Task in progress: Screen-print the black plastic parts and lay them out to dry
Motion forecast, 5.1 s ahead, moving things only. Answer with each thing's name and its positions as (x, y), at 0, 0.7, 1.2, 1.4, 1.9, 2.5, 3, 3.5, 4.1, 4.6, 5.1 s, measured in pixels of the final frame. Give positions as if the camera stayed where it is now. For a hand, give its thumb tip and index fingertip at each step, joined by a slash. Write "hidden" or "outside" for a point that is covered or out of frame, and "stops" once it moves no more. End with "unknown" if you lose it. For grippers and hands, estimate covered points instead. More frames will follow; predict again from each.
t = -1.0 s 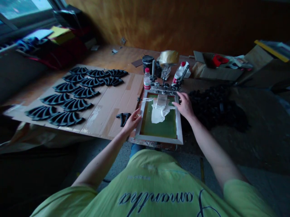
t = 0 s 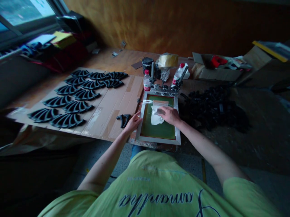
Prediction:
hinged printing screen with yellow-taped frame: (159, 118) (172, 74) (175, 74) (175, 74) (175, 74) (160, 118) (158, 118) (159, 118) (173, 72) (175, 73) (175, 73)
clear ink squeegee: (159, 111) hidden hidden hidden hidden (162, 101) (159, 120) (159, 113) hidden hidden hidden
black plastic part: hidden (159, 118) (121, 115) (120, 116) (117, 122) stops
black plastic part: hidden hidden hidden (185, 120) (158, 119) hidden hidden hidden (160, 118) (143, 116) (111, 123)
left hand: (144, 119)/(140, 112) (141, 93)/(147, 98) (125, 115)/(128, 119) unknown
right hand: (158, 115)/(157, 111) (163, 117)/(164, 118) (179, 119)/(176, 116) (186, 121)/(184, 118) (162, 119)/(158, 117) (175, 102)/(177, 95) (162, 121)/(161, 122) (158, 117)/(157, 114) (168, 113)/(171, 114) (165, 117)/(163, 118) (187, 115)/(186, 113)

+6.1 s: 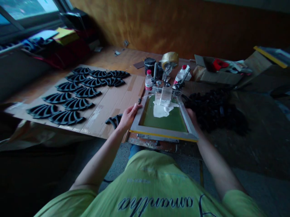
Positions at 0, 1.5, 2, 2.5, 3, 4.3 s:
hinged printing screen with yellow-taped frame: (163, 115) (165, 108) (178, 75) stops
fan-shaped bunch of black plastic parts: (116, 121) (116, 121) (116, 121) (116, 121) hidden (108, 88)
black plastic part: hidden hidden hidden (184, 124) (172, 116) (157, 119)
left hand: (138, 104)/(143, 107) (138, 99)/(143, 102) (148, 102)/(153, 109) unknown
right hand: (180, 109)/(177, 109) (184, 96)/(184, 94) (164, 117)/(165, 119) (186, 125)/(182, 122) (176, 119)/(173, 115) (162, 121)/(157, 114)

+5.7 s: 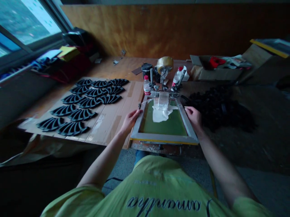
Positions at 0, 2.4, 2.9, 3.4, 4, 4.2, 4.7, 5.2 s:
hinged printing screen with yellow-taped frame: (163, 119) (170, 79) (170, 79) (162, 120) (161, 121) (161, 121) (161, 122) (172, 80)
clear ink squeegee: (164, 100) (164, 100) (164, 100) (164, 100) (161, 123) (162, 123) (161, 106) hidden
black plastic part: hidden (193, 127) (159, 122) hidden hidden hidden hidden (161, 122)
left hand: (140, 110)/(143, 110) (131, 122)/(129, 125) (132, 96)/(135, 99) (140, 117)/(142, 116) (145, 125)/(143, 121) (145, 125)/(143, 121) (144, 124)/(141, 117) (128, 83)/(138, 83)

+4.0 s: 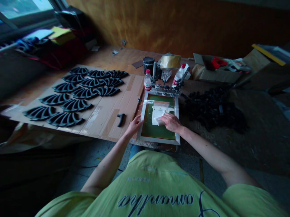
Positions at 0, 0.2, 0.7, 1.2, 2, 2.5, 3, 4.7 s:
hinged printing screen with yellow-taped frame: (160, 118) (160, 118) (161, 119) (176, 76) (177, 75) (177, 75) (161, 117) (175, 91)
clear ink squeegee: (160, 119) (162, 119) (162, 103) hidden hidden hidden (164, 98) (164, 98)
black plastic part: hidden hidden hidden (160, 119) (113, 119) (115, 119) stops
black plastic part: hidden hidden hidden hidden (190, 132) (159, 119) hidden (162, 120)
left hand: (144, 121)/(142, 116) (145, 120)/(142, 116) (144, 119)/(140, 112) (132, 73)/(142, 75) (118, 119)/(115, 122) (124, 83)/(132, 88) (140, 111)/(142, 110) (132, 82)/(142, 85)
right hand: (165, 121)/(161, 122) (163, 121)/(162, 122) (161, 107)/(160, 98) (166, 117)/(170, 118) (193, 134)/(189, 130) (161, 119)/(158, 118) (181, 106)/(180, 104) (176, 106)/(176, 108)

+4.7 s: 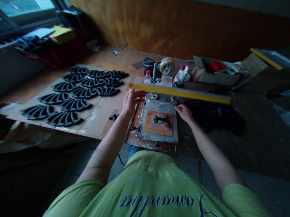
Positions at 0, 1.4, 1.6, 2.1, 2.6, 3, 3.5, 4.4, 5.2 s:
hinged printing screen with yellow-taped frame: (174, 93) (184, 76) (184, 76) (184, 76) (184, 76) (184, 76) (164, 113) hidden (173, 100)
clear ink squeegee: (167, 81) (167, 81) (167, 81) (167, 81) (167, 81) (167, 81) (167, 81) (161, 118) (167, 85)
black plastic part: (161, 121) (108, 122) (109, 121) (111, 119) stops
black plastic part: hidden hidden hidden hidden (191, 121) (159, 120) hidden hidden (105, 123)
left hand: (132, 83)/(142, 86) (113, 125)/(112, 128) (113, 125)/(111, 128) (114, 124)/(111, 126) (111, 119)/(106, 125) (134, 87)/(136, 92) (135, 102)/(142, 106) unknown
right hand: (175, 107)/(175, 109) (179, 112)/(181, 105) (180, 112)/(183, 106) (185, 125)/(185, 119) (186, 124)/(186, 117) (160, 121)/(156, 119) (179, 114)/(178, 114) (162, 121)/(160, 122) (177, 107)/(178, 108)

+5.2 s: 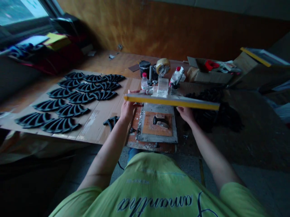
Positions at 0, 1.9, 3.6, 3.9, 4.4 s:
hinged printing screen with yellow-taped frame: (169, 101) (161, 115) (171, 92) (174, 78) (174, 78)
black plastic part: hidden hidden (160, 121) (159, 116) (100, 127)
left hand: (130, 90)/(139, 93) (134, 107)/(140, 110) (131, 84)/(139, 88) (153, 109)/(155, 117) (105, 127)/(110, 129)
right hand: (175, 107)/(176, 108) (177, 108)/(174, 109) (170, 111)/(172, 113) (162, 118)/(163, 120) (182, 116)/(184, 116)

